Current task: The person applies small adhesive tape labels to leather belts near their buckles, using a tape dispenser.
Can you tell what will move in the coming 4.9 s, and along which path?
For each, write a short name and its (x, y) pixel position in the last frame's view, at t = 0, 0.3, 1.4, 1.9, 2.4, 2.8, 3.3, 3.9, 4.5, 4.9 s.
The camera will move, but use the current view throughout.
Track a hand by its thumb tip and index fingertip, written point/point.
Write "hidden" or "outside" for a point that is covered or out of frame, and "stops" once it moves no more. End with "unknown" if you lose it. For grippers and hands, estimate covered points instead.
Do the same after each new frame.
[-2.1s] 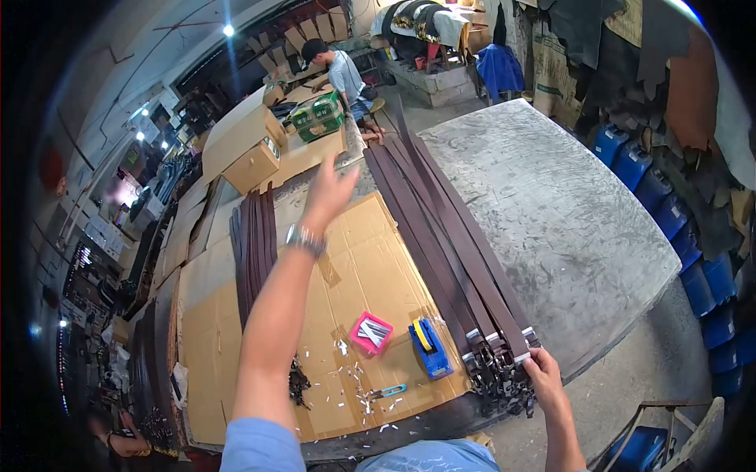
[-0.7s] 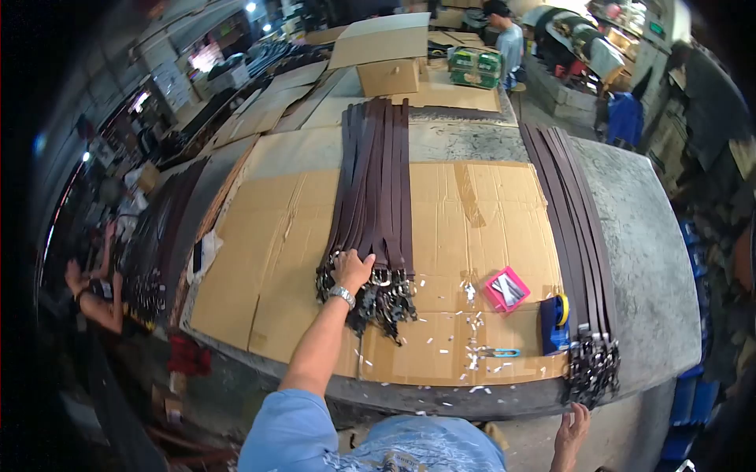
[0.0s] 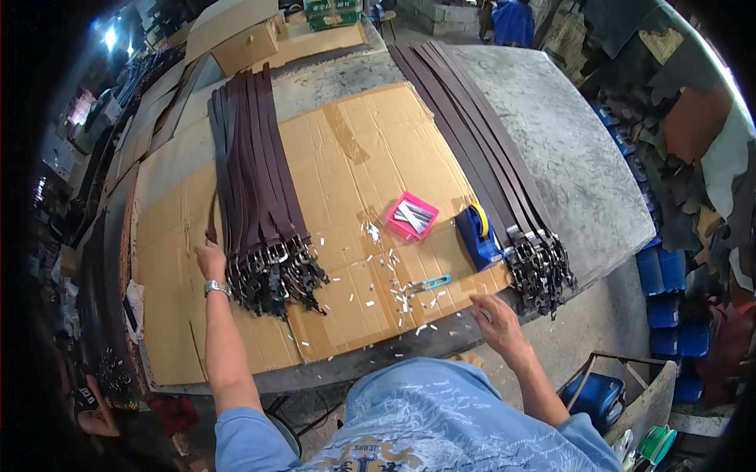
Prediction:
dark brown leather belt with buckle: (219, 177) (229, 184) (314, 220) stops
small grey and white label strip: hidden hidden (388, 302) (381, 304) (393, 303) (393, 301) (397, 307) (399, 309) (394, 319) (409, 308)
turquoise thread snips: (431, 283) (431, 283) (431, 283) (429, 291) (433, 316) (435, 317) (434, 320) (437, 320) (426, 290) (426, 290)
left hand: (210, 239)/(205, 244) (244, 262)/(241, 268) (378, 307)/(377, 303) (374, 316)/(370, 305) (384, 309)/(381, 302) (384, 309)/(380, 302) (389, 314)/(385, 308) (390, 316)/(387, 310) (391, 320)/(388, 315) (378, 301)/(347, 291)
right hand: (475, 313)/(475, 299) (429, 242)/(429, 235) (431, 299)/(428, 277) (427, 300)/(432, 293) (433, 295)/(411, 312) (430, 298)/(415, 311) (429, 295)/(418, 313) (429, 297)/(423, 314) (409, 315)/(409, 302) (425, 306)/(424, 302)

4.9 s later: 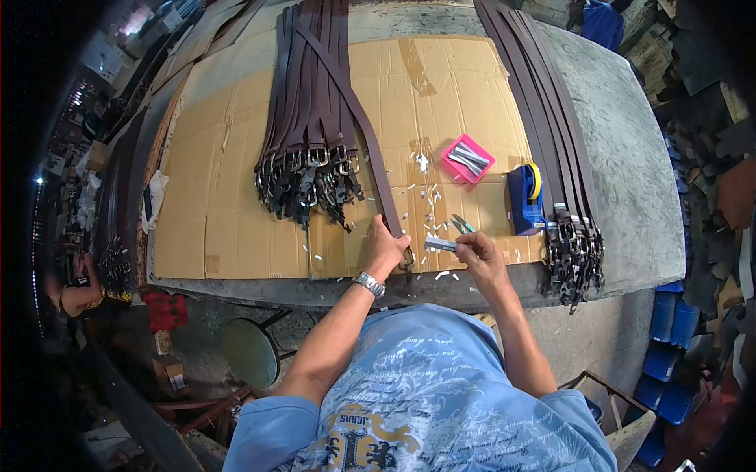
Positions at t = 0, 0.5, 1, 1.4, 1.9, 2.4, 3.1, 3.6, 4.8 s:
dark brown leather belt with buckle: (369, 133) (375, 147) (377, 149) (382, 148) (380, 148) (384, 145) (387, 139) (384, 135) (380, 133)
small grey and white label strip: (441, 244) (410, 249) (408, 255) (414, 254) (412, 255) (413, 254) (418, 249) (419, 244) (430, 243)
left hand: (408, 233)/(379, 214) (425, 272)/(410, 231) (417, 260)/(414, 239) (418, 258)/(418, 239) (416, 260)/(417, 243) (417, 257)/(418, 242) (422, 253)/(424, 239) (424, 247)/(426, 236) (423, 246)/(422, 251)
right hand: (458, 246)/(457, 243) (431, 245)/(433, 241) (431, 254)/(433, 247) (441, 250)/(436, 245) (440, 250)/(434, 246) (441, 248)/(436, 243) (439, 250)/(443, 250) (438, 246)/(441, 251) (442, 243)/(448, 245)

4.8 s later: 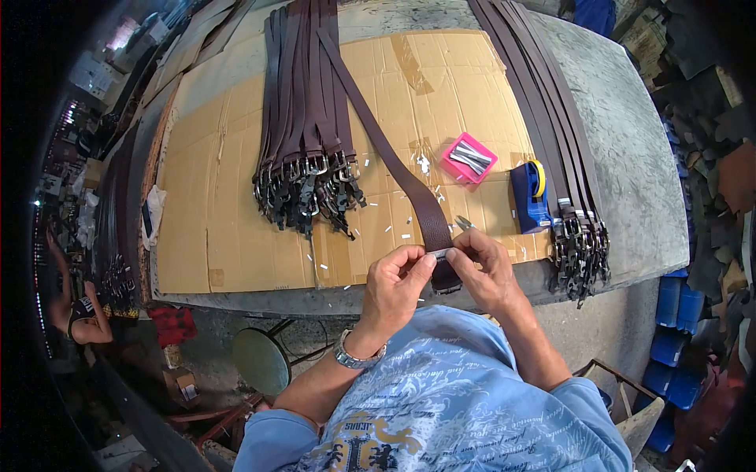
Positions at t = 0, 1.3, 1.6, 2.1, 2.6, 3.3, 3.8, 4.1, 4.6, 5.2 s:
dark brown leather belt with buckle: (382, 145) (366, 150) (371, 153) (372, 155) (375, 155) (386, 155) (383, 149) (385, 148) (369, 138) (425, 141)
left hand: (432, 259)/(430, 262) (424, 256)/(426, 266) (424, 259)/(420, 252) (419, 264)/(418, 255) (424, 265)/(404, 237) (430, 264)/(424, 258) (435, 259)/(431, 254) (431, 257)/(433, 258) (436, 258)/(437, 256) (441, 254)/(438, 262)
right hand: (450, 254)/(457, 254) (448, 253)/(447, 242) (443, 253)/(441, 256) (446, 254)/(441, 260) (448, 261)/(450, 264) (448, 260)/(457, 268) (447, 258)/(453, 259) (450, 258)/(456, 261) (450, 253)/(451, 255) (456, 250)/(455, 260)

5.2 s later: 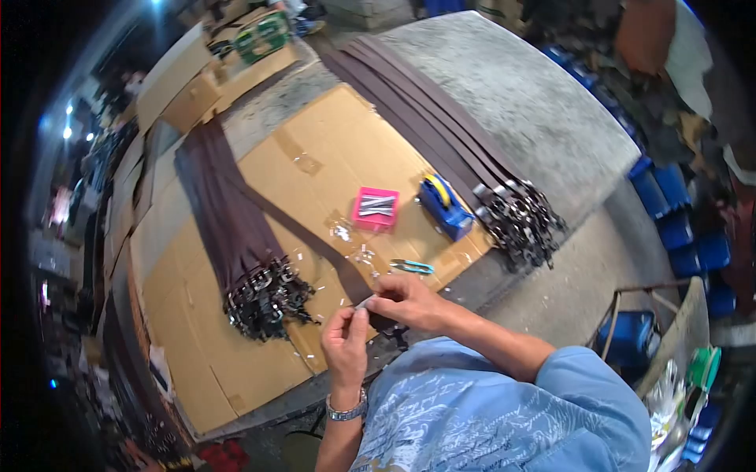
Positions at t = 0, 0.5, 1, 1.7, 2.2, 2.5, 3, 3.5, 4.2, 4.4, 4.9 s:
dark brown leather belt with buckle: (301, 232) (308, 227) (308, 230) (310, 236) (289, 244) stops
piece of clear tape: hidden hidden (466, 212) (473, 221) (370, 298) (372, 273) (365, 301) (364, 304) (375, 305) hidden hidden
right hand: (368, 301)/(378, 307) (463, 217)/(465, 213) (465, 216)/(466, 212) (472, 228)/(480, 214) (378, 306)/(380, 284) (385, 285)/(383, 268) (384, 308)/(371, 296) (382, 309)/(370, 300) (382, 310)/(384, 300) (375, 311)/(380, 308) (374, 310)/(379, 302)

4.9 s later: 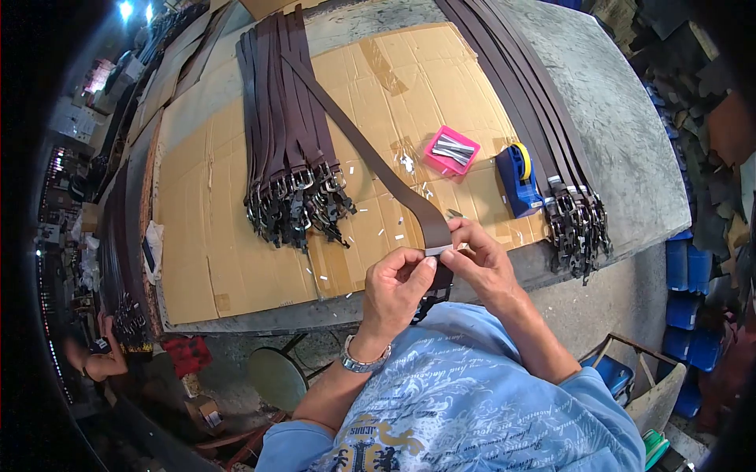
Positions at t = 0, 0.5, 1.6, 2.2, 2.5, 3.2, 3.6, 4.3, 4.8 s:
dark brown leather belt with buckle: (367, 153) (359, 154) (362, 161) (363, 154) (367, 148) (385, 133) (388, 138) (400, 138) (382, 151)
small grey and white label strip: (438, 250) (431, 253) (431, 256) (433, 250) (433, 253) (423, 243) (427, 250) (439, 249) (429, 243)
piece of clear tape: hidden hidden hidden hidden hidden hidden hidden (540, 209) (516, 225)
left hand: (430, 260)/(429, 266) (427, 263)/(421, 265) (433, 265)/(425, 265) (424, 262)/(422, 268) (427, 265)/(426, 273) (419, 248)/(431, 247) (427, 257)/(434, 249) (443, 266)/(443, 249) (448, 265)/(440, 233)
right hand: (444, 256)/(449, 249) (450, 257)/(462, 232) (448, 255)/(452, 229) (470, 240)/(477, 234) (442, 254)/(448, 259) (539, 206)/(539, 203) (530, 193)/(537, 192) (536, 210)/(545, 205) (517, 230)/(521, 213)

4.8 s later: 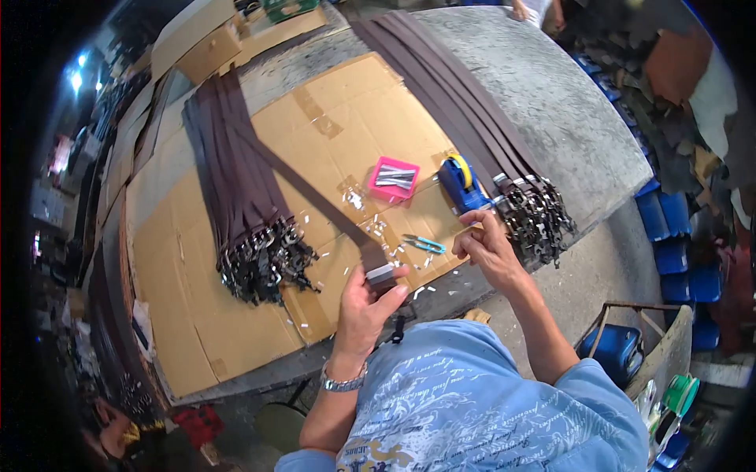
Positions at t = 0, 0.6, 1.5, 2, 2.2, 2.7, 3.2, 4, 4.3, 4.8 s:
dark brown leather belt with buckle: (318, 201) (264, 226) (296, 203) (303, 198) (307, 198) (310, 200) (310, 200) (300, 199) (287, 191) (265, 178)
small grey and white label strip: (379, 273) (326, 300) (367, 281) (372, 274) (376, 272) (377, 274) (377, 276) (371, 284) (345, 269) (343, 271)
piece of clear tape: (461, 234) (368, 316) (382, 285) (379, 273) (383, 270) (385, 269) hidden hidden hidden hidden
left hand: (401, 288)/(389, 261) (350, 319)/(344, 287) (378, 300)/(377, 279) (386, 289)/(383, 271) (390, 287)/(388, 270) (377, 288)/(385, 279) (378, 280)/(385, 285) (362, 283)/(372, 288) (332, 264)/(344, 261) (347, 272)/(368, 272)
right hand: (463, 238)/(464, 221) (375, 305)/(378, 282) (389, 283)/(393, 257) (387, 278)/(390, 251) (391, 275)/(394, 248) (393, 276)/(395, 249) (391, 278)/(395, 253) (387, 268)/(386, 273) (377, 288)/(373, 281) (333, 244)/(343, 263)

